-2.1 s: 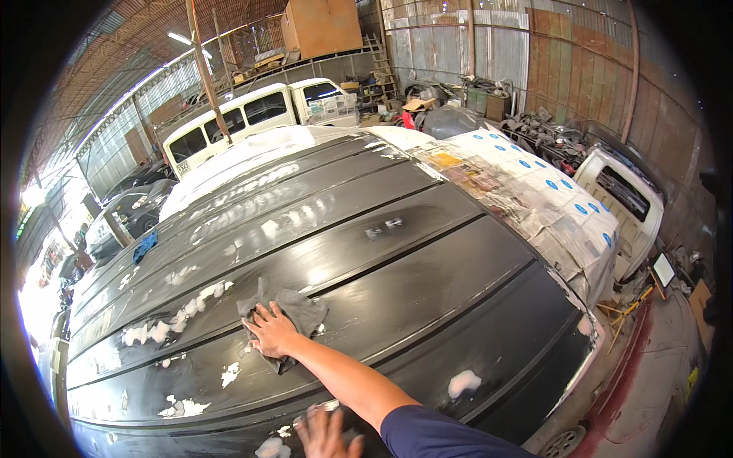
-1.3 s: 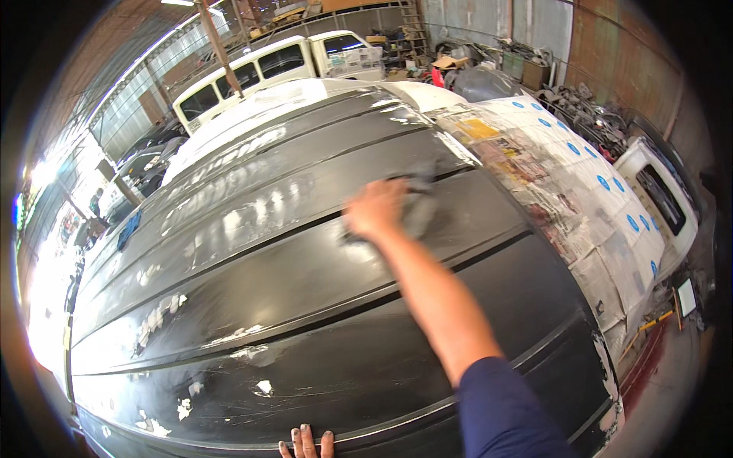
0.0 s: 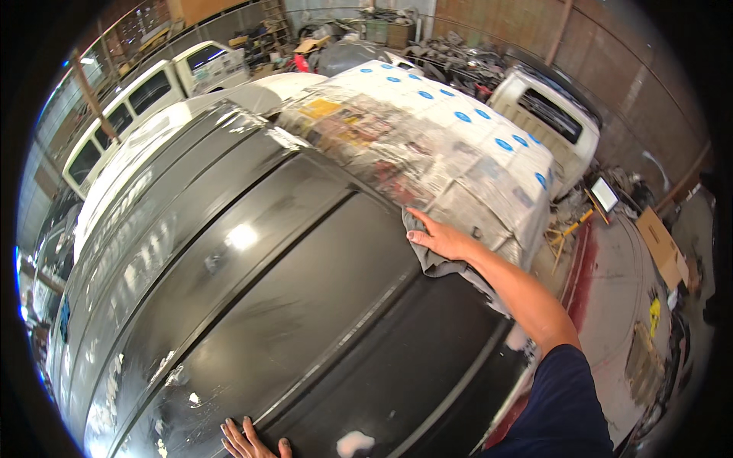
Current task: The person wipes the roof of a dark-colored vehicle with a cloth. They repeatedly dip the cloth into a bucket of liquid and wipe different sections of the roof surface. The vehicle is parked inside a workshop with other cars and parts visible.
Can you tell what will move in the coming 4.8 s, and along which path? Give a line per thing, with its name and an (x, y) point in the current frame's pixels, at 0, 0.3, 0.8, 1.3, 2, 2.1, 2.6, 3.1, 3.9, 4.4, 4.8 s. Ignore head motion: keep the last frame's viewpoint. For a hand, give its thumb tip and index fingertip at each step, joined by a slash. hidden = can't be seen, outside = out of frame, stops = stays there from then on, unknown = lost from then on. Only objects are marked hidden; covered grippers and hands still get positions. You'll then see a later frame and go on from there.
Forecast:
gray wiping cloth: (433, 252) (484, 305) (439, 304) (504, 325) (510, 354) (506, 363) (510, 354) (390, 235) (181, 382) (412, 235) (303, 388)
left hand: (284, 439)/(244, 417) (274, 434)/(236, 414) (265, 427)/(230, 407) unknown
right hand: (409, 234)/(411, 211) (473, 290)/(480, 263) (384, 336)/(390, 294) (477, 347)/(489, 313) (492, 367)/(506, 344) (484, 377)/(515, 350) (497, 356)/(519, 323) (360, 214)/(363, 184) (202, 422)/(181, 407) (402, 247)/(400, 218) (305, 416)/(286, 390)

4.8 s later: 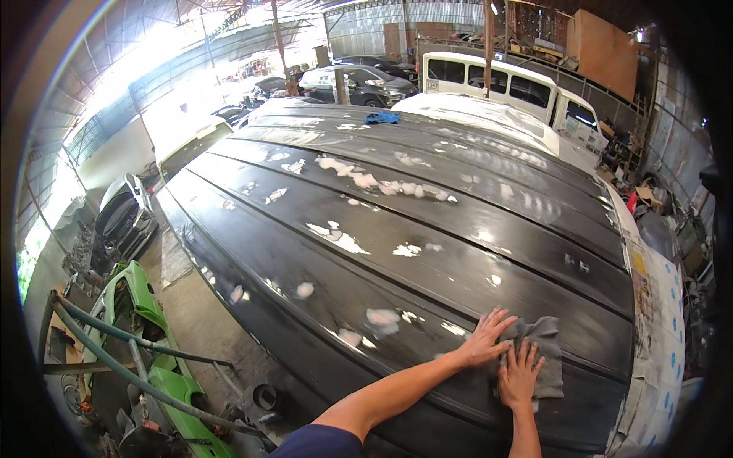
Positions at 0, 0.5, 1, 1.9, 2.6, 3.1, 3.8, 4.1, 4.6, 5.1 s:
gray wiping cloth: (531, 355) (476, 315) (469, 273) (361, 173) (320, 171) (507, 254) (324, 179) (438, 205) (478, 280) (293, 209)
left hand: (509, 346)/(513, 317) (281, 271)/(276, 252) (290, 263)/(286, 241) (293, 268)/(292, 240) (289, 275)/(291, 247) (292, 267)/(290, 239) (287, 267)/(283, 240) (284, 264)/(281, 238) (289, 262)/(283, 238) (281, 254)/(278, 234)
right hand: (505, 366)/(519, 345) (441, 307)/(466, 295) (449, 273)/(467, 260) (334, 171)/(346, 162) (310, 169)/(315, 162) (492, 234)/(514, 239) (298, 179)/(304, 173) (422, 198)/(432, 191) (458, 270)/(479, 265) (276, 224)/(283, 213)

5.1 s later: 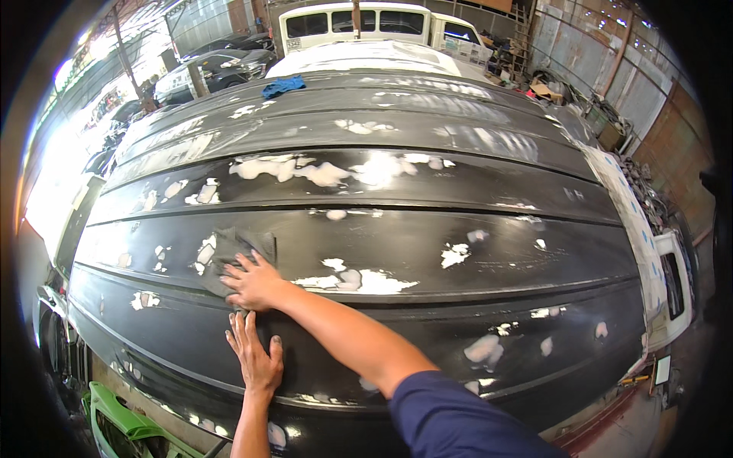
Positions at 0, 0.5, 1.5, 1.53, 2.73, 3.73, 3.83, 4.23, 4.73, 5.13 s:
gray wiping cloth: (243, 261) (596, 302) (604, 336) (601, 338) (223, 407) (156, 367) (148, 362) (151, 365) (138, 350) (114, 333)
left hand: (276, 340)/(250, 314) (281, 332)/(254, 309) (267, 327)/(244, 305) (269, 328)/(245, 306) (246, 413)/(224, 400) (141, 363)/(133, 374) (132, 359)/(126, 370) (145, 356)/(131, 355) (131, 331)/(117, 332) (105, 317)/(97, 317)
right hand: (234, 299)/(230, 274) (574, 305)/(586, 287) (571, 340)/(586, 321) (571, 342)/(588, 325) (569, 387)/(573, 376) (268, 399)/(256, 369) (266, 402)/(256, 370) (264, 400)/(255, 370) (200, 407)/(191, 373) (165, 398)/(156, 366)

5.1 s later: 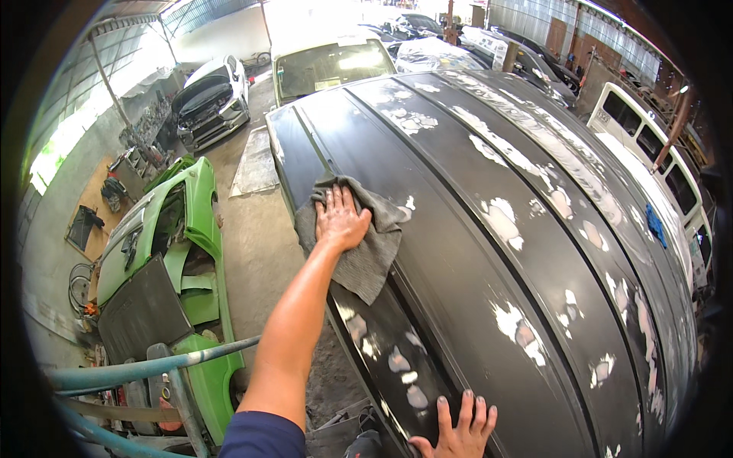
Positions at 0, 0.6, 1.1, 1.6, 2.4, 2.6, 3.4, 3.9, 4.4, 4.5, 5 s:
gray wiping cloth: (350, 235) (314, 169) (315, 165) (369, 311) (332, 255) (312, 221) (335, 213) (318, 174) (351, 231) (354, 232) (338, 194)
left hand: (364, 209)/(340, 186) (322, 147)/(306, 136) (325, 149)/(306, 140) (349, 331)/(364, 304) (310, 274)/(324, 254) (289, 225)/(304, 208) (343, 228)/(344, 208) (315, 168)/(319, 159) (353, 236)/(359, 218) (354, 234)/(359, 220) (338, 179)/(339, 180)
right hand: (412, 437)/(444, 400) (421, 445)/(442, 419) (424, 443)/(444, 414) (420, 439)/(448, 404) (421, 442)/(454, 406) (422, 445)/(455, 408) (418, 443)/(450, 406) stops

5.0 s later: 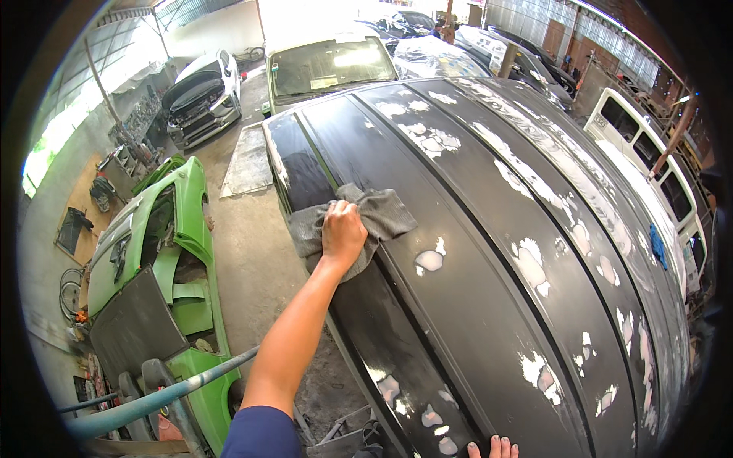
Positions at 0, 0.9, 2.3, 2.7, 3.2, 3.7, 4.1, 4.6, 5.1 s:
gray wiping cloth: (353, 226) (383, 283) (505, 444) outside hidden outside outside (629, 357) (587, 223)
left hand: (353, 208)/(353, 209) (409, 292)/(399, 268) outside/(532, 453) outside unknown

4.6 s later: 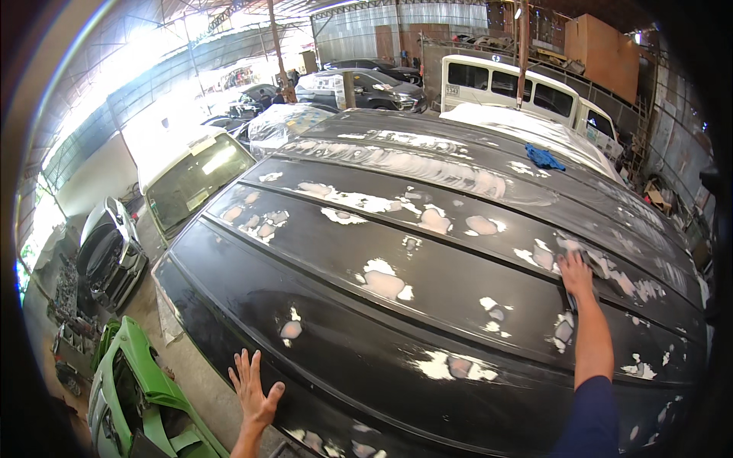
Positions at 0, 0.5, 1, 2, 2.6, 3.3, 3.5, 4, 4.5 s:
gray wiping cloth: (574, 270) (444, 198) (373, 206) (408, 210) (271, 250) (428, 416) (526, 425) (446, 437) (289, 380)
left hand: (285, 385)/(256, 354) (285, 388)/(252, 357) (284, 386)/(253, 356) (288, 389)/(258, 358) (292, 381)/(261, 357) (275, 365)/(251, 347) (277, 361)/(253, 344) (480, 442)/(455, 421) (309, 388)/(284, 361)
right hand: (561, 258)/(572, 253) (408, 199)/(426, 187) (334, 211)/(339, 203) (389, 209)/(389, 199) (247, 270)/(245, 257) (448, 454)/(433, 437) outside (497, 430)/(496, 405) (438, 440)/(451, 409)

